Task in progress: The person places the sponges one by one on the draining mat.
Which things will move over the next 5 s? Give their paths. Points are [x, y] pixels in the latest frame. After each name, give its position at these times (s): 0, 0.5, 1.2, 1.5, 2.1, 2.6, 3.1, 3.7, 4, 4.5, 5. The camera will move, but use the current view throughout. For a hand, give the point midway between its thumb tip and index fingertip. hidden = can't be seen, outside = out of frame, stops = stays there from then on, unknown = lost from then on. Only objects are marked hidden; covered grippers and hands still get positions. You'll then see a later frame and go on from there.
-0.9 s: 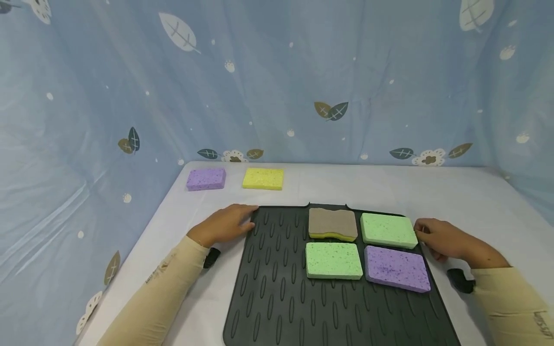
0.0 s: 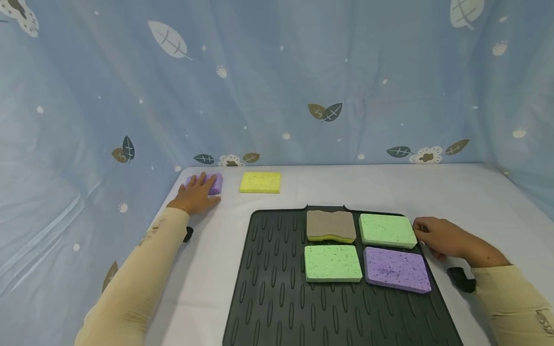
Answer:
purple sponge: [203, 183] [204, 182] [204, 183] [205, 185] [210, 192] [223, 199] [235, 201] [249, 202] [257, 206] [269, 214] [274, 221]
left hand: [213, 187] [210, 184] [208, 184] [209, 186] [214, 192] [227, 200] [237, 204] [251, 206] [261, 208] [274, 217] [280, 224]

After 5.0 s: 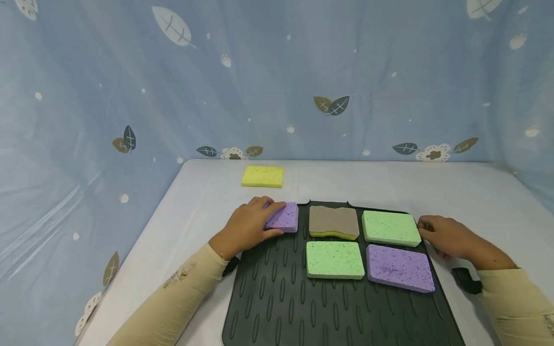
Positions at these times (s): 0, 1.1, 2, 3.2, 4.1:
left hand: [282, 220] [282, 221] [282, 222] [266, 184] [266, 176]

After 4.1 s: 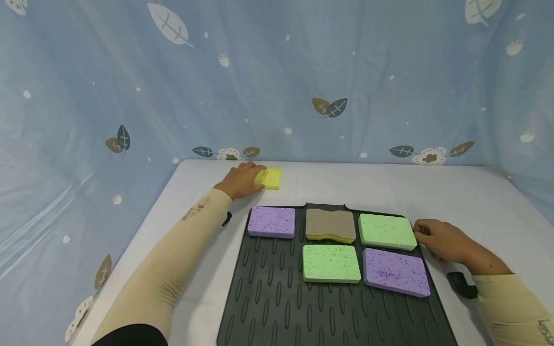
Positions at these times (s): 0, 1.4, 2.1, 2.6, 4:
yellow sponge: [261, 178] [261, 176] [258, 169] [262, 178] [267, 246]
left hand: [263, 177] [265, 178] [260, 171] [263, 182] [275, 251]

